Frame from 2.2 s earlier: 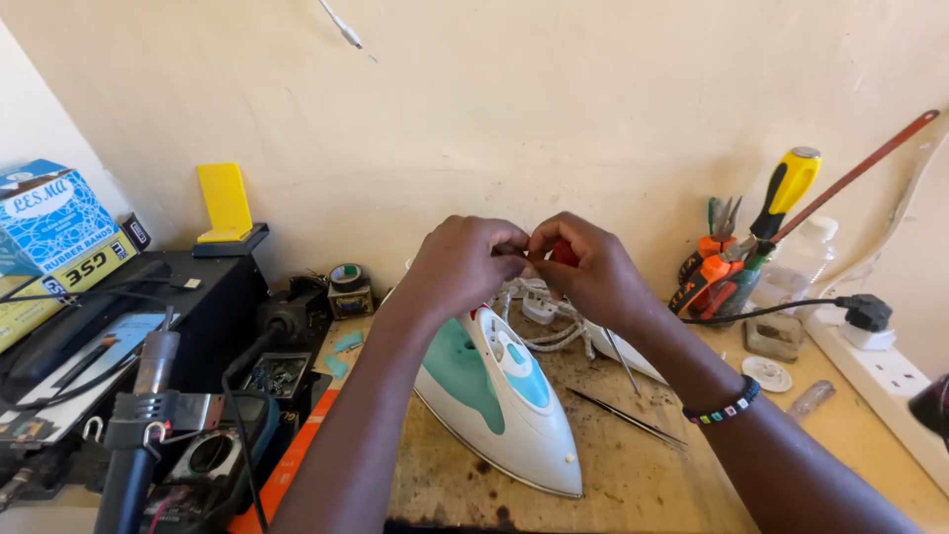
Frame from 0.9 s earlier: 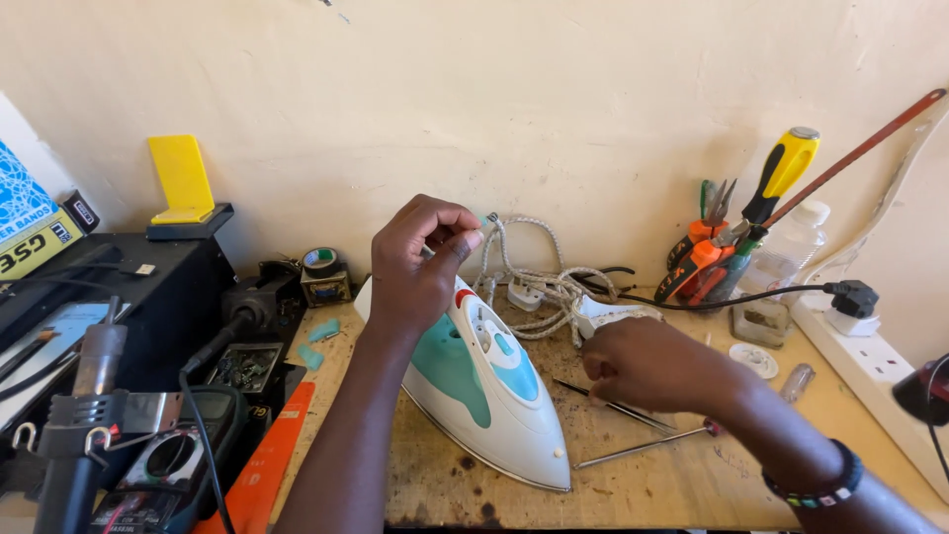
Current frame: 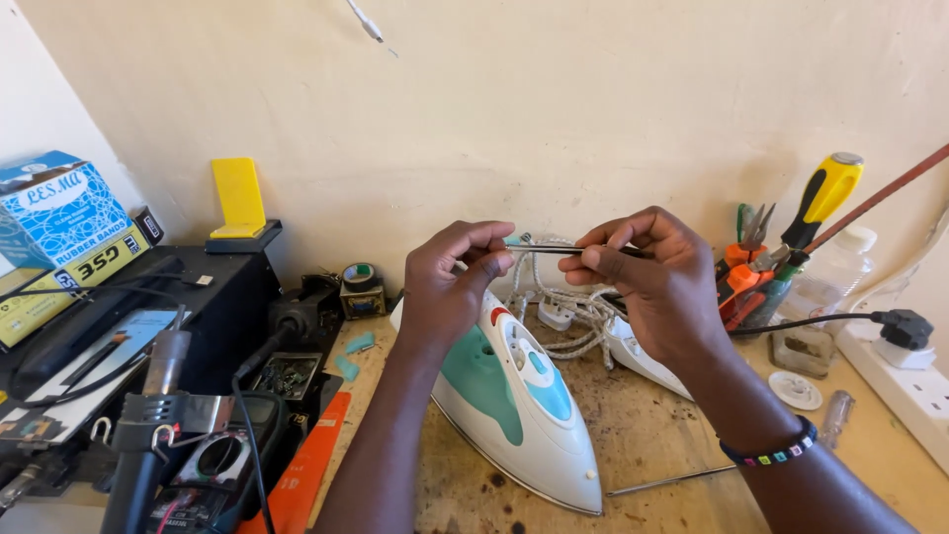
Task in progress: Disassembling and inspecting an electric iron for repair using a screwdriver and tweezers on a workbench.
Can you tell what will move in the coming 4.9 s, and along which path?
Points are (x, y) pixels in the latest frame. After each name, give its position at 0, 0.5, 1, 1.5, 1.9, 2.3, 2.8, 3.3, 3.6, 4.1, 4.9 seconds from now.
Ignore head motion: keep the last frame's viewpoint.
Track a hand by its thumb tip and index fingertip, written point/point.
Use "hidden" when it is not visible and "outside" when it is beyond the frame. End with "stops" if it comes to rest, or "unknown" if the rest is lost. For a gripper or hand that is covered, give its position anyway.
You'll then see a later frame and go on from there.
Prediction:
red-handled screwdriver: (704, 473) (704, 473) (704, 473) (704, 473) (704, 473) (704, 473) (704, 473) (704, 473) (704, 473) (704, 473) (691, 410)
black metal tweezers: (571, 249) (564, 263) (563, 269) (570, 294) (561, 326) (553, 332) (556, 342) (561, 340) (624, 299) (615, 394) (615, 394)
small screw: (512, 249) (506, 250) (509, 254) (522, 295) (511, 340) (506, 342) hidden hidden hidden hidden hidden
left hand: (505, 258)/(510, 229) (510, 256)/(512, 239) (511, 260)/(513, 241) (505, 258)/(514, 248) (505, 261)/(514, 254) (507, 262)/(514, 256) (504, 265)/(514, 261) (504, 266)/(514, 263) (517, 270)/(513, 282) (521, 269)/(496, 299) (515, 263)/(498, 302)
right hand: (589, 255)/(608, 250) (572, 271)/(576, 251) (572, 269)/(560, 256) (587, 296)/(576, 292) (571, 321)/(557, 320) (577, 322)/(557, 331) (580, 330)/(558, 338) (596, 336)/(564, 332) (653, 293)/(624, 288) (687, 428)/(677, 419) (749, 403)/(729, 403)

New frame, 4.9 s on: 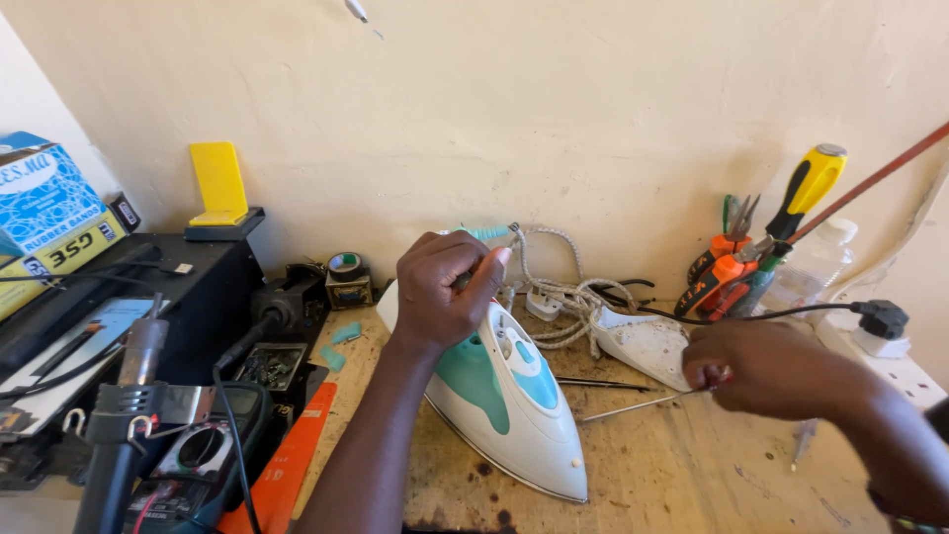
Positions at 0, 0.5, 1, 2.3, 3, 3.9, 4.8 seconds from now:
red-handled screwdriver: (675, 398) (640, 129) (538, 160) (472, 198) (475, 189) (470, 193) (480, 195)
left hand: (501, 250)/(484, 289) (490, 241)/(494, 210) (483, 252)/(480, 288) (469, 256)/(485, 307) (513, 267)/(502, 299) (495, 263)/(494, 300) (496, 273)/(483, 303)
right hand: (731, 391)/(712, 390) (671, 114)/(716, 44) (568, 65)/(566, 30) (511, 124)/(495, 88) (474, 93)/(474, 93) (458, 85)/(439, 69) (472, 87)/(442, 75)

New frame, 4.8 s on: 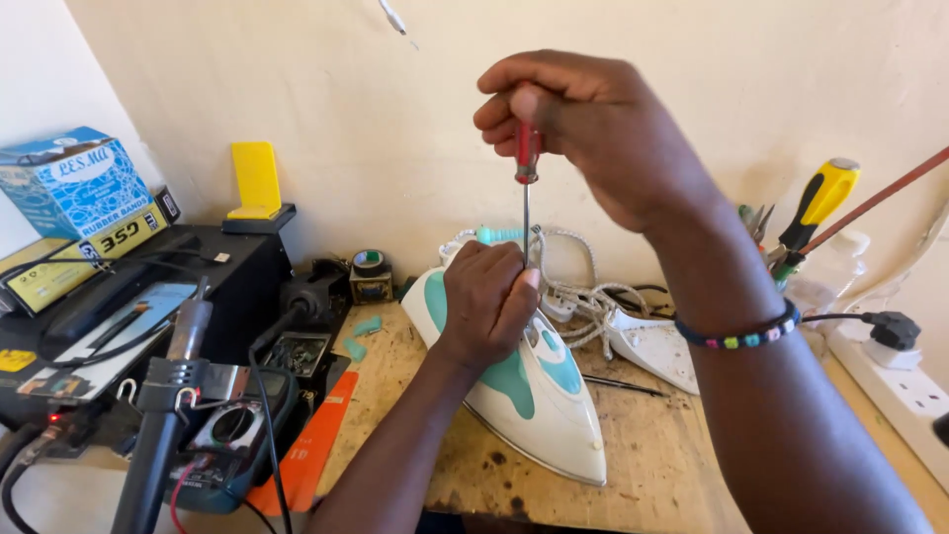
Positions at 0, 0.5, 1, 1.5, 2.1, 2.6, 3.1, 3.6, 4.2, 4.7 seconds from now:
white and teal electric iron: (513, 378) (520, 348) (525, 343) (527, 347) (522, 346) (522, 347) (523, 348) (520, 347) (518, 349) (513, 366)
red-handled screwdriver: (526, 197) (535, 191) (563, 184) (531, 191) (541, 188) (546, 187) (547, 190) (544, 189) (617, 168) (644, 358)
left hand: (526, 272)/(512, 300) (534, 260)/(522, 280) (550, 250)/(538, 270) (545, 249)/(541, 283) (544, 254)/(533, 285) (544, 258)/(535, 289) (542, 263)/(533, 292) (537, 264)/(517, 294) (515, 275)/(540, 282) (497, 266)/(515, 284)
right hand: (515, 101)/(486, 89) (524, 104)/(497, 85) (534, 76)/(541, 105) (496, 121)/(490, 104) (529, 95)/(500, 87) (535, 111)/(517, 99) (530, 110)/(511, 104) (538, 104)/(511, 95) (639, 73)/(634, 69) (573, 296)/(557, 273)

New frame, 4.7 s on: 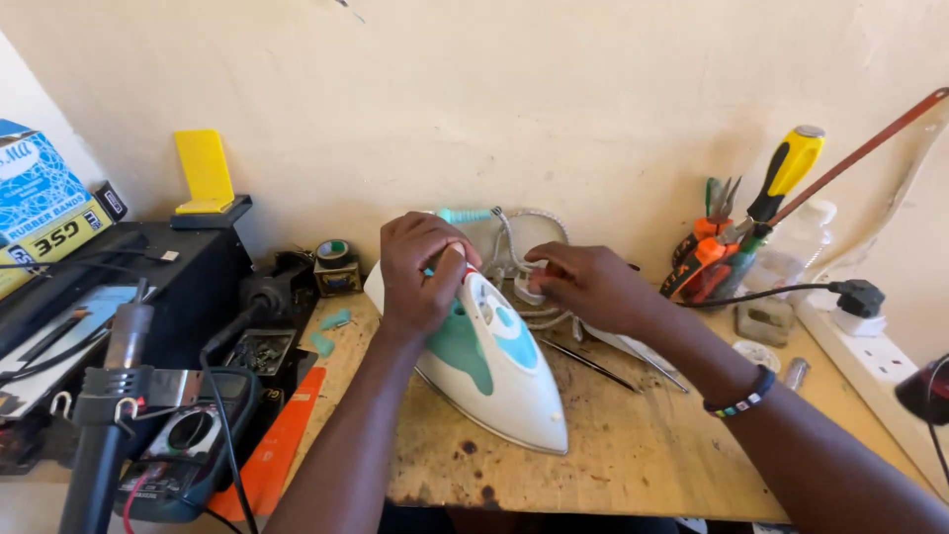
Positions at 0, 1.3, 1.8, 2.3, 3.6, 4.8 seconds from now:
white and teal electric iron: (477, 353) (466, 361) (464, 361) (464, 363) (471, 326) (483, 380)
red-handled screwdriver: (615, 338) hidden (615, 363) stops
left hand: (457, 250)/(477, 269) (446, 236)/(466, 272) (444, 235)/(466, 271) (446, 238)/(459, 280) (434, 234)/(458, 263) (452, 254)/(471, 295)
right hand: (541, 278)/(525, 255) (485, 352)/(521, 332) (522, 375)/(539, 367) (528, 425)/(525, 358) (552, 299)/(551, 299) (543, 316)/(537, 318)

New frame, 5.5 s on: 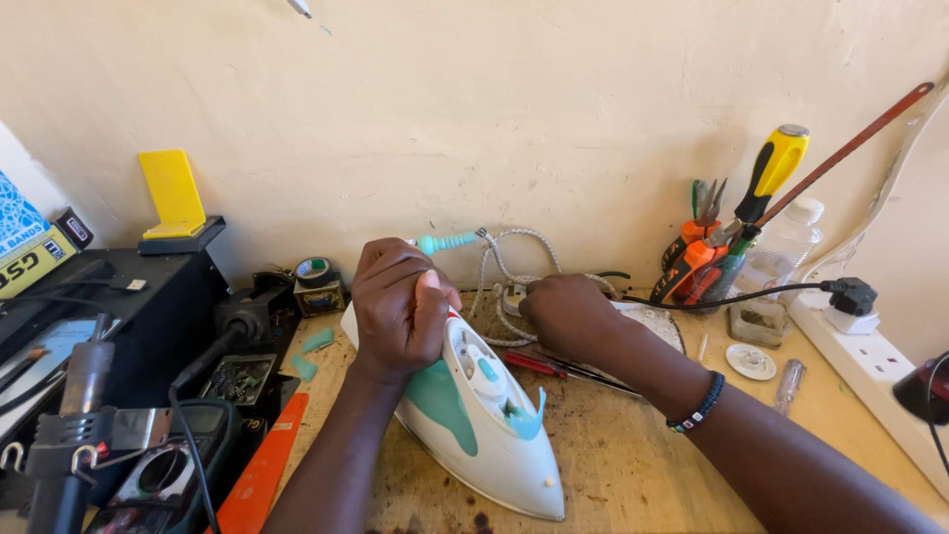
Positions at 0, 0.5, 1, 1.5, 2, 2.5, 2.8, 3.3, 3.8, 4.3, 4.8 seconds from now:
black metal tweezers: (590, 375) (590, 375) (590, 375) (590, 375) (590, 375) (581, 376) (574, 338) (551, 271) (543, 270) (546, 273) (560, 289)
small screw: hidden hidden (522, 266) (521, 268) (503, 250) (492, 258) (488, 259) (489, 258) (490, 261) (495, 265) (517, 286)
left hand: (429, 275)/(454, 312) (426, 270)/(447, 310) (513, 273)/(520, 271) (512, 268)/(518, 271) (494, 255)/(500, 258) (480, 254)/(492, 260) (478, 257)/(487, 260) (478, 255)/(492, 259) (480, 257)/(491, 261) (483, 266)/(496, 266) (485, 278)/(471, 310)
right hand: (544, 319)/(547, 325) (518, 312)/(525, 301) (526, 273)/(528, 257) (522, 273)/(521, 264) (578, 344)/(570, 349) (595, 366)/(583, 369) (599, 338)/(591, 333) (569, 276)/(545, 264) (556, 271)/(535, 263) (559, 271)/(539, 266) (584, 291)/(562, 292)

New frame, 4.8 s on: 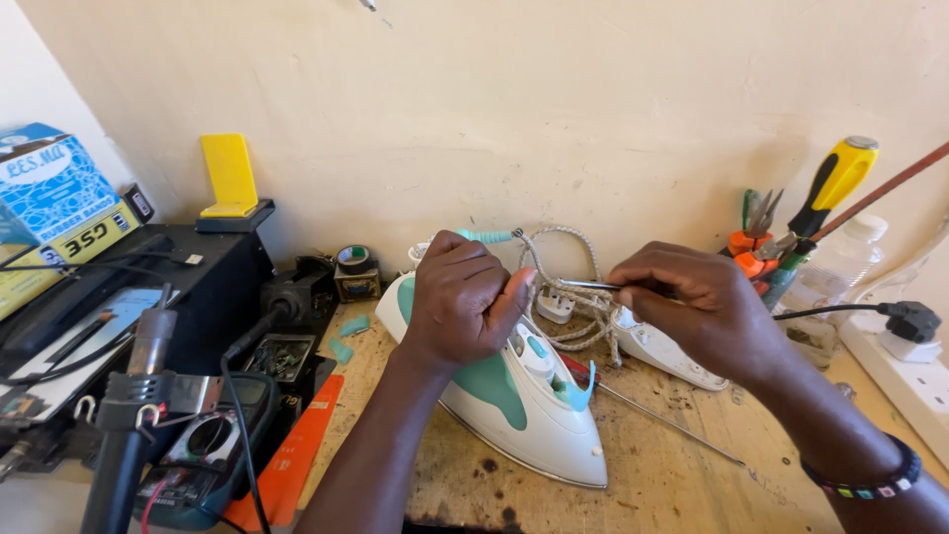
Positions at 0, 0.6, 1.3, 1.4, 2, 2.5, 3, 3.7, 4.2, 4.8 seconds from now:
white and teal electric iron: (503, 383) (515, 351) (511, 357) (505, 361) (498, 370) (508, 370) (509, 367) (511, 359) (475, 333) (449, 325)
red-handled screwdriver: (644, 411) (644, 411) (644, 411) (644, 411) (644, 411) (644, 411) (644, 411) (644, 411) (644, 411) (590, 351)
black metal tweezers: (605, 286) (620, 352) (610, 365) (608, 366) (589, 336) (606, 286) (615, 281) hidden hidden hidden
white plastic rear cover of the iron: (670, 359) (670, 359) (670, 359) (670, 359) (670, 359) (670, 359) (670, 359) (670, 359) (670, 359) (663, 303)
small screw: (559, 282) (584, 377) (589, 398) (584, 404) (577, 354) (566, 296) (559, 284) (551, 278) (504, 259) (474, 232)
left hand: (530, 271)/(512, 302) (558, 295)/(511, 317) (556, 306)/(511, 329) (555, 314)/(511, 332) (533, 286)/(498, 322) (548, 281)/(545, 270) (545, 283)/(555, 276) (541, 278)/(554, 264) (499, 260)/(505, 241) (467, 235)/(470, 219)
right hand: (627, 291)/(605, 290) (637, 347)/(613, 349) (638, 358)/(615, 368) (641, 358)/(625, 363) (622, 329)/(603, 325) (620, 291)/(605, 287) (627, 288)/(612, 282) (587, 359)/(586, 360) (610, 364)/(557, 329) (617, 363)/(591, 331)

